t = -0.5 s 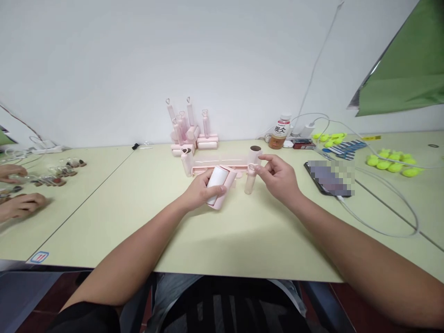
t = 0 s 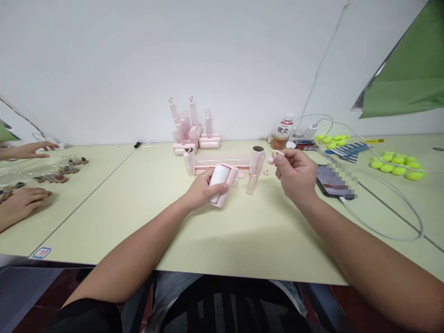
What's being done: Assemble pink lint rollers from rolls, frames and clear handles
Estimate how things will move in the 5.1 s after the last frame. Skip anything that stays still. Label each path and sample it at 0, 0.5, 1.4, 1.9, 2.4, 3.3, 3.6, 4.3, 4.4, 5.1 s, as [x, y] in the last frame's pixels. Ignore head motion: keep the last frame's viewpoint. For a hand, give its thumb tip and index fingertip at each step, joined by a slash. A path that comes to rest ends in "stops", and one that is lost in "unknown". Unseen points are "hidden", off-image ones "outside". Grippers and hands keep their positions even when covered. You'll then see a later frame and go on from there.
white lint roll: [219, 180] [215, 176] [212, 178] [215, 179] [218, 182] [220, 182] [211, 175] [203, 170] [204, 170] [209, 172]
pink roller frame: [227, 186] [224, 181] [221, 183] [223, 185] [227, 187] [230, 187] [222, 179] [213, 172] [214, 174] [218, 177]
clear roller handle: [252, 183] [252, 183] [236, 188] [240, 190] [244, 192] [249, 193] [246, 182] [236, 171] [237, 172] [241, 181]
pink hanging loop cap: [273, 159] [261, 181] hidden hidden hidden hidden hidden [259, 171] [258, 172] [262, 184]
left hand: [229, 185]/[226, 178] [225, 179]/[221, 175] [222, 178]/[222, 177] [225, 182]/[222, 176] [230, 184]/[228, 178] [235, 188]/[231, 180] [226, 177]/[219, 172] [216, 169]/[213, 167] [217, 171]/[214, 167] [223, 175]/[216, 170]
right hand: [275, 154]/[275, 156] [258, 184]/[261, 185] [239, 197]/[229, 185] [240, 195]/[232, 185] [252, 188]/[245, 176] [261, 188]/[252, 168] [276, 161]/[263, 160] [260, 165]/[262, 171] [259, 166]/[262, 173] [262, 169]/[248, 173]

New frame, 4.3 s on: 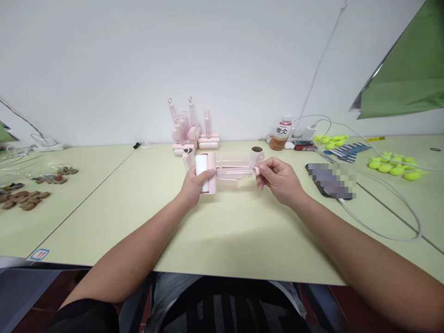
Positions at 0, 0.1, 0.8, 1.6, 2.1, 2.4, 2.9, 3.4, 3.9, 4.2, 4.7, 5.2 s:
white lint roll: [202, 170] [203, 171] [208, 173] [209, 175] [209, 175] [210, 174] [202, 169] [203, 170] [201, 170] [203, 171] [213, 173] [238, 176]
pink roller frame: [212, 173] [213, 175] [217, 178] [219, 179] [220, 180] [219, 178] [212, 174] [214, 173] [213, 173] [214, 173] [222, 177] [247, 178]
clear roller handle: [235, 172] [236, 173] [240, 181] [243, 183] [242, 183] [241, 181] [234, 173] [234, 174] [234, 173] [236, 174] [239, 182] [256, 183]
pink hanging loop cap: [257, 171] [257, 173] [261, 184] [266, 185] [263, 185] [264, 182] [254, 173] [253, 175] [257, 173] [258, 174] hidden hidden
left hand: [215, 170]/[212, 168] [216, 171]/[213, 168] [222, 175]/[215, 171] [224, 176]/[216, 172] [224, 178]/[215, 173] [224, 176]/[217, 172] [217, 170]/[209, 166] [218, 173]/[208, 166] [217, 172]/[209, 165] [218, 173]/[209, 165] [225, 179]/[216, 172] [218, 180]/[223, 174]
right hand: [258, 165]/[261, 172] [258, 167]/[261, 173] [261, 169]/[247, 174] [262, 174]/[263, 181] [261, 169]/[262, 176] [263, 167]/[259, 173] [257, 167]/[252, 178] [253, 167]/[252, 180] [294, 157]/[301, 154] [288, 161]/[297, 156] [256, 181]/[252, 170] [259, 190]/[256, 188]

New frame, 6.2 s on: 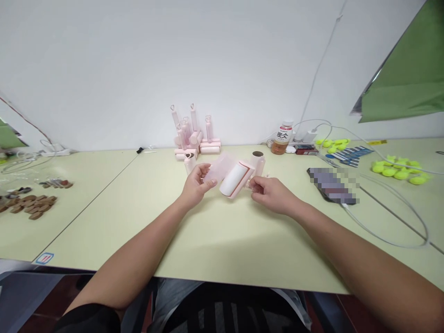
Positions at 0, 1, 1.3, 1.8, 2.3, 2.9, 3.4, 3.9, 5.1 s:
pink roller frame: [242, 181] [238, 187] [239, 187] [240, 185] [235, 183] [225, 178] [217, 153] [209, 155] [208, 156]
clear roller handle: [250, 186] [245, 192] [245, 192] [246, 192] [255, 201] [242, 168] [218, 135] [210, 137] [207, 138]
pink hanging loop cap: hidden hidden hidden hidden [272, 219] [257, 155] [217, 121] [209, 125] hidden
translucent roller cover: [219, 169] [229, 179] [232, 180] [233, 179] [230, 175] [223, 184] [216, 156] hidden hidden
white lint roll: [190, 161] [190, 161] [190, 161] [190, 161] [190, 161] [190, 161] [190, 161] [190, 161] [193, 140]
left hand: [218, 180]/[211, 168] [229, 190]/[226, 180] [231, 192]/[231, 174] [226, 185]/[223, 173] [233, 197]/[220, 169] [222, 176]/[219, 176] [239, 200]/[237, 192] [241, 204]/[241, 197] [234, 201]/[236, 195]
right hand: [256, 195]/[255, 193] [247, 199]/[254, 201] [247, 200]/[253, 202] [245, 198]/[248, 200] [242, 195]/[242, 187] [238, 168]/[240, 173] [213, 135]/[218, 135] [207, 142]/[209, 143] [204, 136]/[204, 137]

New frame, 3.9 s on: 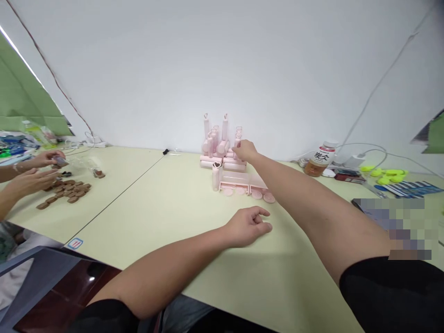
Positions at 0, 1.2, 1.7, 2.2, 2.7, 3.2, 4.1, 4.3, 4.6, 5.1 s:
white lint roll: [217, 172] [228, 149] [291, 196] [285, 222] [281, 236] [280, 235] [278, 233] [277, 231] [279, 226] [279, 226]
pink round end cap: [240, 191] [240, 191] [241, 198] [243, 204] [245, 211] [252, 204] [266, 210] [267, 207] [269, 202] [266, 202]
left hand: [271, 226]/[269, 217] [262, 221]/[264, 214] [252, 212]/[244, 203] [247, 215]/[244, 208] [250, 216]/[246, 205] [256, 201]/[252, 202] [268, 214]/[257, 208] [271, 218]/[261, 204] [270, 220]/[258, 185] [259, 214]/[260, 189]
right hand: [233, 152]/[236, 153] [237, 146]/[235, 147] [305, 186]/[296, 188] [275, 203]/[270, 199] [263, 222]/[260, 210] [266, 224]/[263, 211] [265, 223]/[262, 205] [267, 220]/[263, 202] [272, 215]/[266, 197] [270, 214]/[266, 192]

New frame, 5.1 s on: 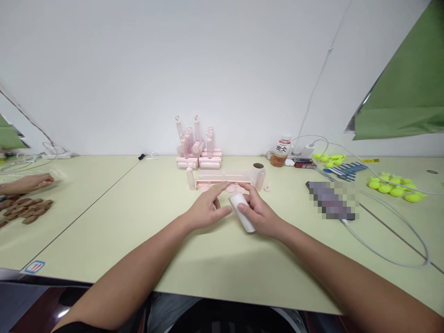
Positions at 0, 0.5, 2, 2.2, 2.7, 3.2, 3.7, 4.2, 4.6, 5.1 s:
white lint roll: [243, 213] [243, 212] [237, 205] [237, 197] [238, 196] [234, 199] [231, 205] [230, 209] [232, 212] [231, 202]
pink round end cap: [203, 190] hidden [218, 206] [218, 200] [218, 193] [214, 194] [211, 201] [211, 208] [213, 204] [215, 201]
left hand: [229, 206]/[231, 183] [214, 206]/[213, 201] [219, 207]/[215, 205] [220, 201]/[210, 201] [223, 188]/[213, 188] [227, 205]/[215, 193] [222, 205]/[212, 197] [221, 216]/[228, 194] [236, 229]/[237, 188] [224, 195]/[218, 177]
right hand: [238, 204]/[236, 185] [238, 204]/[234, 192] [242, 200]/[244, 188] [245, 196]/[246, 187] [247, 197]/[248, 190] [244, 200]/[243, 193] [240, 201]/[238, 199] [239, 203]/[235, 202] [235, 204]/[236, 202] [238, 202]/[238, 194]

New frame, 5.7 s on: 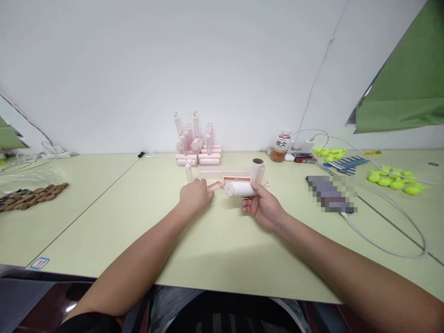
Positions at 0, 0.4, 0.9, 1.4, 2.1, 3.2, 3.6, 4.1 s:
white lint roll: [240, 189] [241, 195] [238, 197] [239, 194] [241, 200] [238, 214] [240, 213] [241, 213]
pink roller frame: [213, 187] [218, 195] [226, 188] [230, 185] [231, 196] [233, 226] [236, 226] [238, 226]
pink round end cap: [229, 189] [234, 200] [232, 203] [231, 200] [235, 216] hidden hidden hidden
left hand: [211, 190]/[205, 190] [213, 206]/[211, 205] [224, 182]/[232, 196] [227, 184]/[229, 188] [235, 191]/[235, 187] [227, 205]/[231, 203] [223, 209]/[230, 209] [222, 207]/[226, 207]
right hand: [250, 183]/[245, 184] [249, 184]/[242, 188] [247, 185]/[241, 187] [247, 185]/[243, 184] [234, 199]/[241, 181] [235, 223]/[226, 193] [243, 224]/[225, 199] [245, 226]/[225, 200]

